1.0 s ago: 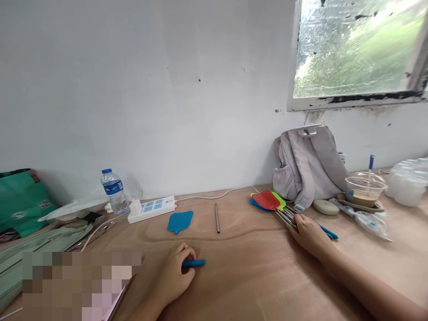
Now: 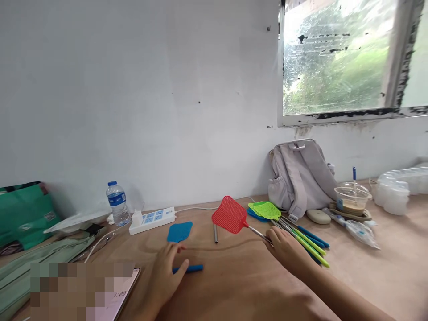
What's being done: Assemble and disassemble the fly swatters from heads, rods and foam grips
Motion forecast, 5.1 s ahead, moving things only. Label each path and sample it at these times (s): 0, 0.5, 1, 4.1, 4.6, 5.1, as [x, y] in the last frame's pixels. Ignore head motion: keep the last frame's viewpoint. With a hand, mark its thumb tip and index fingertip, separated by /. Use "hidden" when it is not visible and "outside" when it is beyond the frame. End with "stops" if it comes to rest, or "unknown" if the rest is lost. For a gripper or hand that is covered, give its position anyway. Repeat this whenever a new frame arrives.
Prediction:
red swatter head: [230, 215] [195, 262] [195, 287] [179, 234] stops
metal rod: [259, 234] [239, 253] hidden [238, 261] [271, 228] [235, 238]
red foam grip: hidden [283, 249] [295, 284] [229, 271] [211, 278] [196, 284]
left hand: [185, 258]/[187, 252] [198, 247]/[195, 244] outside/[225, 274] [236, 267]/[241, 274] unknown
right hand: [264, 238]/[269, 244] [247, 257]/[244, 260] [227, 292]/[228, 292] [248, 229]/[252, 248] [267, 201]/[278, 208] [231, 232]/[227, 222]

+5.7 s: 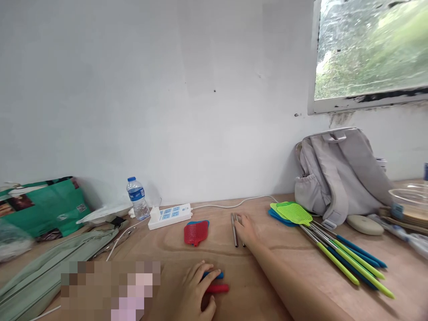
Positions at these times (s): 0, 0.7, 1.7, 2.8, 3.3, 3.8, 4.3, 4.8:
yellow-green swatter head: [293, 213] [293, 213] [298, 208] [269, 209] [279, 231] [288, 201] [278, 221] [232, 230]
metal rod: hidden hidden [324, 232] [257, 246] [264, 275] [274, 254] [278, 288] [297, 310]
yellow-green foam grip: hidden hidden hidden [250, 300] outside outside [217, 308] [207, 306]
left hand: [206, 299]/[222, 273] [207, 287]/[219, 284] [203, 295]/[217, 282] [252, 271]/[253, 281] [264, 295]/[265, 314] outside [206, 304]/[225, 290] [242, 262]/[258, 249]
right hand: [237, 222]/[235, 215] [307, 281]/[291, 275] [335, 244]/[338, 253] [250, 262]/[251, 256] [250, 247]/[260, 254] [270, 213]/[278, 218] [266, 238]/[279, 245] [250, 258]/[253, 266]

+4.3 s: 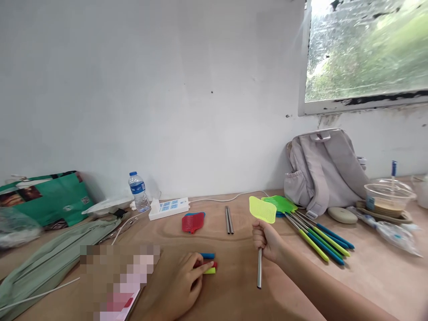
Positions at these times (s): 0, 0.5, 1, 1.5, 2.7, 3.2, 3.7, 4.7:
yellow-green swatter head: [263, 210] [223, 216] [195, 280] hidden [193, 227] [192, 219] stops
metal rod: [259, 262] [270, 274] [278, 270] [327, 248] [250, 230] [231, 219] stops
yellow-green foam grip: [207, 271] [199, 258] stops
left hand: [199, 277]/[216, 266] [230, 242]/[244, 232] [235, 293]/[227, 294] unknown
right hand: [253, 225]/[264, 230] [237, 240]/[239, 245] [243, 289]/[252, 294] [289, 252]/[296, 259] [246, 226]/[245, 216] [229, 218]/[228, 211] [259, 262]/[250, 255] unknown

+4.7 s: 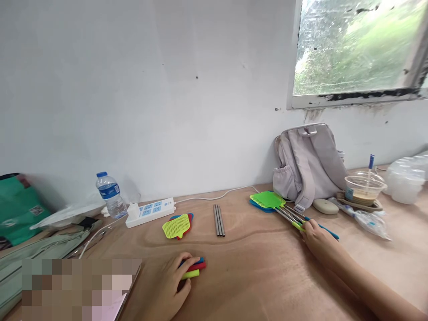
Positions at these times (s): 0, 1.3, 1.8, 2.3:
green swatter head: [268, 199] [270, 197] [202, 236] [173, 291]
metal rod: hidden [292, 212] [237, 243] [226, 278]
green foam grip: hidden hidden [261, 248] [275, 267]
left hand: [184, 280]/[201, 261] [182, 282]/[197, 259] [195, 261]/[200, 236] [203, 267]/[204, 277]

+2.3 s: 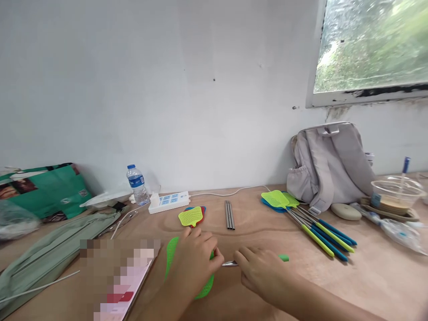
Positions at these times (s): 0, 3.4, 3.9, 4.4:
green swatter head: [188, 266] [185, 209] [187, 212] [187, 213]
metal rod: [234, 263] [276, 290] [275, 294] [275, 295]
green foam grip: [282, 259] [279, 239] [277, 242] [276, 242]
left hand: [214, 249]/[214, 258] [177, 204]/[178, 205] [181, 211]/[180, 212] [202, 227]/[199, 218]
right hand: [243, 270]/[240, 271] [260, 295]/[271, 295] [260, 301]/[269, 300] [256, 294]/[268, 297]

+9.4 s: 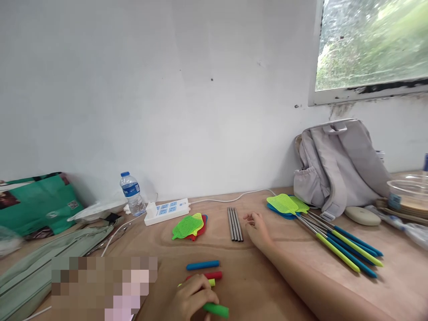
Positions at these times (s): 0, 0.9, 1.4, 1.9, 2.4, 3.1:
green foam grip: hidden [205, 300] outside stops
yellow-green swatter head with rod: [285, 205] [285, 205] [287, 188] [220, 214] [109, 199] [101, 171]
yellow-green foam grip: hidden hidden hidden [271, 312] outside [242, 261]
right hand: [249, 225]/[244, 221] [322, 239]/[322, 236] [321, 230]/[318, 233] [267, 285]/[262, 299] [286, 305]/outside [253, 262]/[251, 258]

